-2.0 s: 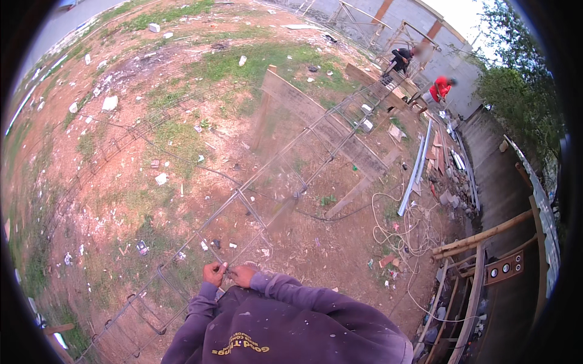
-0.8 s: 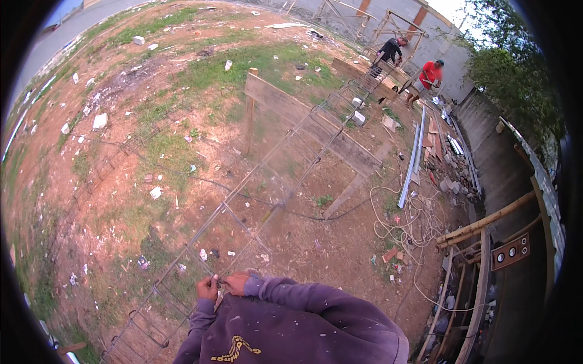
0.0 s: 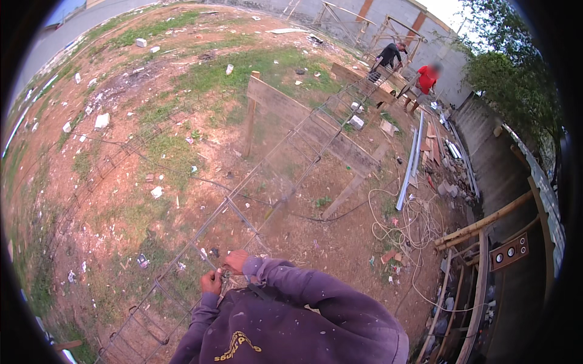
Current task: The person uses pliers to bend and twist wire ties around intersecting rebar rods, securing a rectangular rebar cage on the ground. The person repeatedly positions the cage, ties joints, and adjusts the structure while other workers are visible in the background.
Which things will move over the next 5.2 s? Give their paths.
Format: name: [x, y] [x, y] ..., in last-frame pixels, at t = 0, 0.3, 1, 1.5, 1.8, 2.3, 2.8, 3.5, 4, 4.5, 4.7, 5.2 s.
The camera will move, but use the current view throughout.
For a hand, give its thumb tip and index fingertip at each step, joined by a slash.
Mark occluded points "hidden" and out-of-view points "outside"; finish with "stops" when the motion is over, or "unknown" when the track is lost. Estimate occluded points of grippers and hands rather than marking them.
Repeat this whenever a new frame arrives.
pliers with yellow-green handles: [275, 209] [275, 209] [275, 209] [275, 209] [275, 209] [275, 209] [275, 209] [275, 209] [271, 215] [265, 224] [263, 228] [259, 271]
thin metal tie wire: [222, 270] [220, 267] [230, 269] [233, 275] [234, 277] [232, 275] [226, 268] stops
left hand: [219, 270]/[219, 279] [220, 270]/[220, 277] [225, 268]/[225, 275] [226, 271]/[226, 277] [225, 274]/[225, 280] [228, 272]/[225, 276] [228, 271]/[226, 272] [229, 268]/[228, 272] [226, 261]/[222, 265] [220, 263]/[219, 271] [221, 265]/[221, 270] [223, 264]/[223, 268]
right hand: [226, 270]/[227, 266] [222, 265]/[223, 262] [236, 271]/[238, 266] [236, 283]/[234, 281] [239, 280]/[235, 280] [237, 289]/[238, 283] [228, 270]/[230, 267] [260, 246]/[264, 236] [280, 185]/[283, 168] unknown

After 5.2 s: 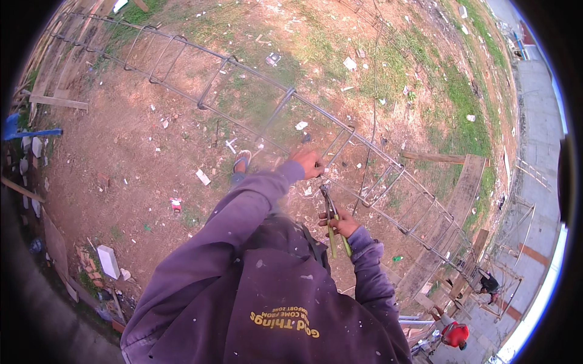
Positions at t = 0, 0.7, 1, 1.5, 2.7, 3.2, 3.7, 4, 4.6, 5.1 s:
pliers with yellow-green handles: [333, 219] [337, 210] [327, 213] [314, 202] [333, 211] [318, 218] [328, 211] [317, 219] [310, 214] [343, 220]
left hand: [327, 171]/[318, 168] [327, 173]/[321, 172] [326, 171]/[323, 170] [323, 169]/[320, 169] [325, 169]/[322, 168] [325, 171]/[318, 170] [327, 170]/[319, 170] [327, 171]/[319, 171] [325, 169]/[315, 167] [321, 163]/[307, 161]
right hand: [330, 224]/[325, 207] [333, 215]/[332, 191] [321, 207]/[327, 203] [311, 201]/[315, 199] [334, 222]/[344, 212] [330, 215]/[309, 226] [325, 223]/[338, 218] [309, 229]/[313, 230] [305, 226]/[304, 219] [343, 236]/[346, 211]

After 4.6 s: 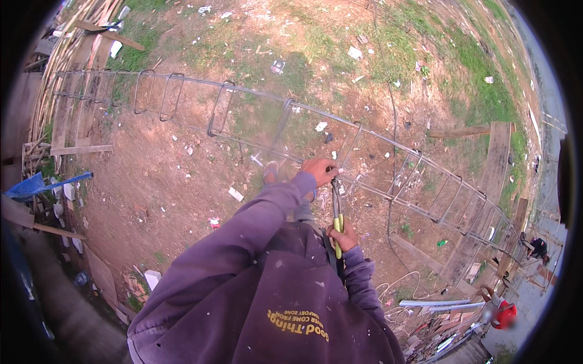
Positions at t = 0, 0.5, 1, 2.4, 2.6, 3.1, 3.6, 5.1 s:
pliers with yellow-green handles: [337, 217] [373, 222] [372, 228] [337, 157] [340, 160] [360, 214] [349, 209] [340, 276]
left hand: [341, 171]/[333, 171] [337, 166]/[324, 166] [351, 137]/[343, 132] [336, 153]/[336, 151] [340, 150]/[337, 149] [340, 140]/[337, 140] [403, 159]/[415, 141] [433, 170]/[438, 162]
right hand: [331, 231]/[331, 224] [368, 237]/[369, 210] [366, 230]/[371, 214] [339, 143]/[337, 145] [339, 150]/[346, 143] [354, 210]/[360, 206] [341, 223]/[353, 219] [341, 271]/[336, 270]

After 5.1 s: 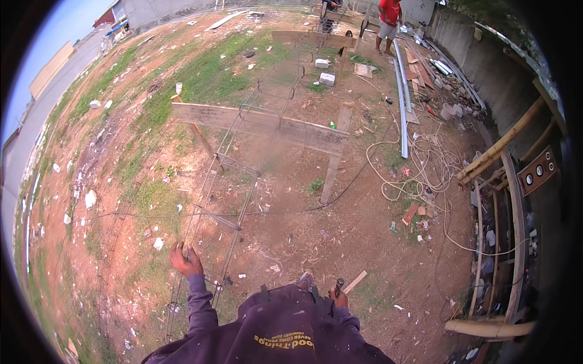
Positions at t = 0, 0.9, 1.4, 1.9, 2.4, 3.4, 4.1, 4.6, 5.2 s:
pliers with yellow-green handles: [338, 289] [358, 279] [367, 234] [373, 177] [328, 130] [327, 141] stops
left hand: [190, 246]/[182, 242] [309, 135]/[305, 141] [313, 125]/[312, 130] [256, 188]/[266, 176] [317, 229]/[324, 237] [322, 193]/[318, 183] [255, 170]/[256, 168] [262, 193]/[247, 183] [336, 218]/[331, 207]
right hand: [331, 290]/[332, 293] [352, 271]/[353, 277] [377, 232]/[377, 237] [375, 179]/[370, 173] [321, 128]/[328, 125] [311, 123]/[303, 130] [266, 180]/[262, 191] [282, 219]/[275, 231] [346, 229]/[335, 233]

